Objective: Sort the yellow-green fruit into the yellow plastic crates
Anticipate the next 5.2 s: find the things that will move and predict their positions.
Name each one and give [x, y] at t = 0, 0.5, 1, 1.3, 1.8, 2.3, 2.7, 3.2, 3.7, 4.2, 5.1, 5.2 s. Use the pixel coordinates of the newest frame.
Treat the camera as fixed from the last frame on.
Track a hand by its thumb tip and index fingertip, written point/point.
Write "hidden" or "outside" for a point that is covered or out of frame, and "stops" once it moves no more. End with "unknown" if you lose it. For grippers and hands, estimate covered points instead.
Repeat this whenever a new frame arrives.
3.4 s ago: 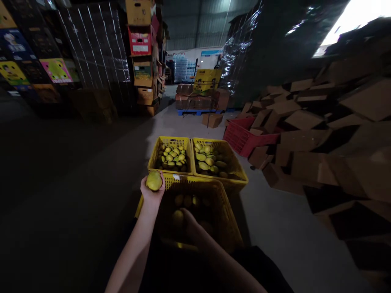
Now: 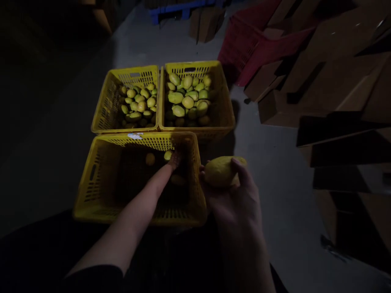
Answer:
large oval yellow fruit: [224, 171] [204, 151] [167, 141] [175, 136] [181, 129] [167, 130] [169, 138] [167, 134] [170, 137] stops
small greenish fruit: hidden [168, 152] [69, 174] [50, 171] [57, 161] [50, 155] [71, 159] [86, 151] [73, 163] [65, 172] [75, 167] [76, 166]
right hand: [231, 158]/[224, 159] [202, 147]/[196, 149] [94, 178]/[119, 161] [102, 179]/[128, 154] [99, 170]/[143, 143] [94, 163]/[104, 149] [105, 155]/[100, 163] [120, 147]/[102, 153] [124, 144]/[107, 150] [124, 147]/[94, 157] stops

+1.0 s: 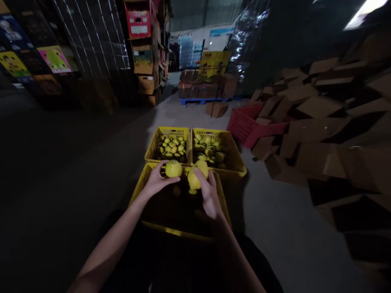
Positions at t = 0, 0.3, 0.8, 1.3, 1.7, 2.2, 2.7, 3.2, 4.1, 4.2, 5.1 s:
large oval yellow fruit: [197, 175] [203, 173] [209, 168] [200, 167] [199, 174] [198, 171] [200, 173] [200, 175] [200, 175] [200, 175] [198, 171]
small greenish fruit: [173, 169] [175, 164] [179, 161] [172, 159] [169, 164] [174, 163] [172, 166] [170, 169] [171, 168] [170, 168] [167, 160]
left hand: [180, 177]/[173, 162] [183, 173]/[173, 159] [185, 170]/[178, 156] [167, 158]/[174, 154] [166, 155]/[177, 159] [167, 157]/[181, 159] [169, 158]/[175, 154] [170, 158]/[176, 160] [169, 159]/[175, 159] [168, 158]/[175, 159] [160, 154]/[175, 160]
right hand: [196, 169]/[198, 167] [190, 174]/[201, 166] [194, 168]/[211, 162] [203, 162]/[198, 160] [196, 163]/[189, 167] [198, 162]/[190, 163] [201, 161]/[193, 162] [199, 163]/[189, 164] [199, 163]/[189, 164] [199, 162]/[189, 164] [200, 162]/[192, 163]

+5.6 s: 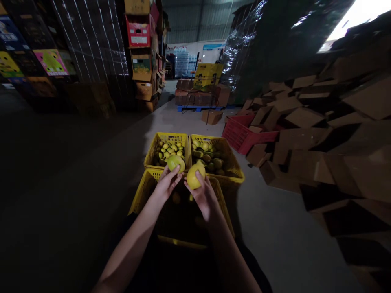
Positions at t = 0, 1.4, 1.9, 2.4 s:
large oval yellow fruit: [195, 176] [235, 194] [219, 201] [204, 176]
small greenish fruit: [176, 164] [185, 198] hidden hidden
left hand: [180, 167]/[177, 163] [183, 190]/[187, 196] [169, 179]/[172, 177] [166, 176]/[170, 176]
right hand: [196, 172]/[198, 168] [238, 186]/[232, 182] [221, 192]/[218, 191] [211, 181]/[211, 182]

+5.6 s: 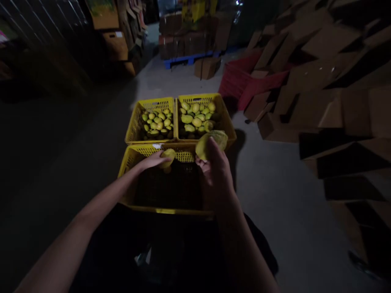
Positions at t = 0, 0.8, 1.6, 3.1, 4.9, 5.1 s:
oval yellow-green fruit: [167, 157] [119, 156] [109, 153] [127, 159] [119, 158] [119, 161]
large bumpy yellow-green fruit: hidden [172, 149] [168, 145] [165, 153] hidden [161, 154]
left hand: [172, 162]/[169, 158] [150, 165]/[145, 138] [122, 137]/[137, 137] [137, 147]/[146, 139] [129, 143]/[135, 141] [132, 144]/[136, 143]

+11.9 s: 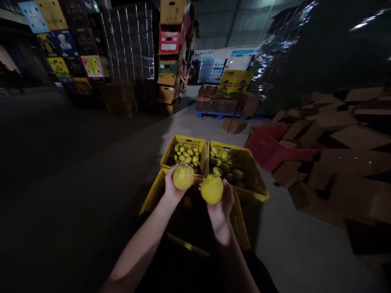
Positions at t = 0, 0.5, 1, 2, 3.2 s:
oval yellow-green fruit: [183, 177] [201, 182] [205, 183] [191, 176] [200, 177]
left hand: [179, 164]/[184, 162] [194, 169]/[198, 168] [200, 172]/[206, 174] [185, 166]/[196, 172] [210, 184]/[198, 168]

